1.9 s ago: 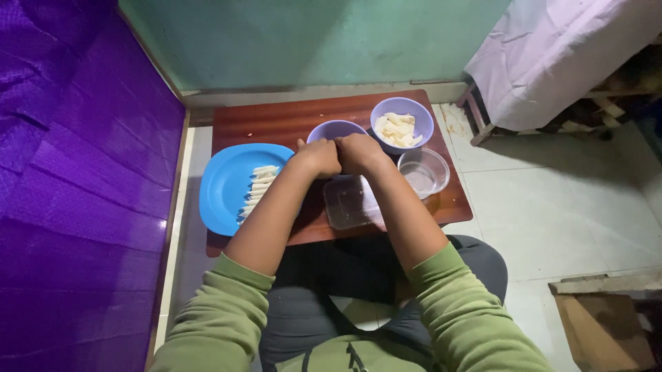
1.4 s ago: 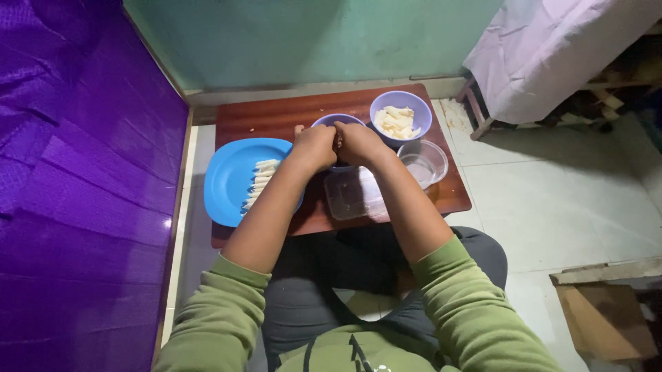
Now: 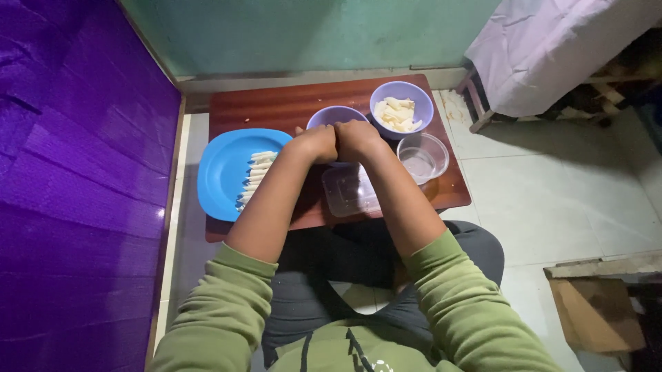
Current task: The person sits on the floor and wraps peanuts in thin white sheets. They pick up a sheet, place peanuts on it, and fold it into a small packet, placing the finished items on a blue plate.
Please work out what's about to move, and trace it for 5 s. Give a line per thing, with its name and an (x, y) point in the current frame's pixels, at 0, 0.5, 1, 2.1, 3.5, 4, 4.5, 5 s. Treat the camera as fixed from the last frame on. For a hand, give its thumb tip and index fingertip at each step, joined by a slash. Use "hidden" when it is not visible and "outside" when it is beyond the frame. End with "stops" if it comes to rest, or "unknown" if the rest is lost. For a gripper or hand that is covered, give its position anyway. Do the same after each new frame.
thin white wrapper sheet: hidden hidden hidden hidden hidden hidden (398, 129) (399, 176)
left hand: (329, 150)/(328, 137) (326, 140)/(327, 136) (326, 152)/(327, 145) (322, 148)/(332, 130) (387, 174)/(395, 164) (390, 141)/(388, 134) (392, 139)/(388, 138) (389, 179)/(398, 173)
right hand: (343, 149)/(338, 132) (338, 144)/(335, 144) (335, 146)/(336, 139) (338, 148)/(335, 141) (432, 165)/(431, 156) (410, 146)/(404, 138) (404, 146)/(400, 140) (403, 181)/(415, 161)

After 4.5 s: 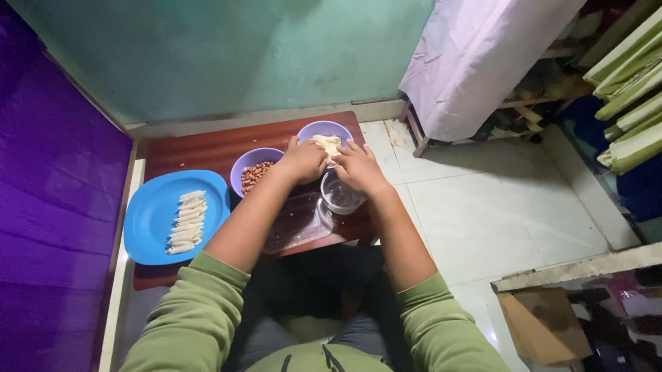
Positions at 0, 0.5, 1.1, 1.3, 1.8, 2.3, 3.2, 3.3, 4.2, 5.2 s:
thin white wrapper sheet: (330, 151) (321, 194) (300, 212) (297, 215) (297, 217) (298, 218) (300, 213) (298, 214) (300, 215) (299, 220)
left hand: (326, 161)/(324, 161) (314, 198)/(320, 191) (289, 218)/(295, 211) (287, 221)/(294, 213) (289, 222)/(295, 216) (290, 223)/(295, 215) (293, 219)/(293, 209) (294, 220)/(293, 206) (293, 221)/(295, 210) (296, 216)/(296, 216)
right hand: (335, 166)/(333, 161) (325, 198)/(331, 178) (304, 219)/(302, 199) (301, 223)/(300, 201) (298, 225)/(299, 204) (302, 222)/(304, 213) (307, 219)/(305, 212) (305, 221)/(303, 214) (304, 217)/(306, 198) (303, 218)/(306, 217)

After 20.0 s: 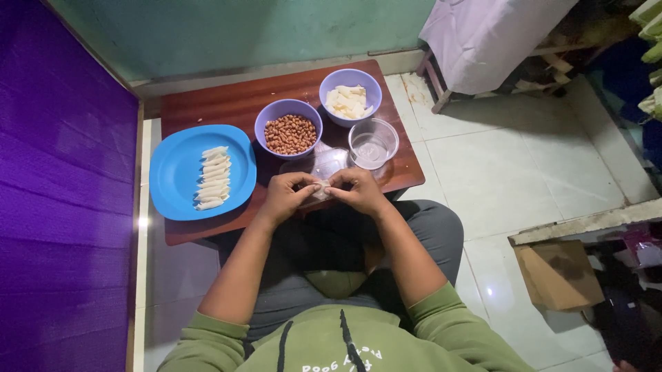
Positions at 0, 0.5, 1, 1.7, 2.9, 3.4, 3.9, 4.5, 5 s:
right hand: (326, 191)/(327, 188) (326, 192)/(329, 189) (327, 188)/(330, 186) (325, 194)/(330, 189) (331, 189)/(328, 189) (328, 186)/(326, 160) (332, 184)/(332, 174) (332, 188)/(331, 176) (333, 188)/(328, 184)

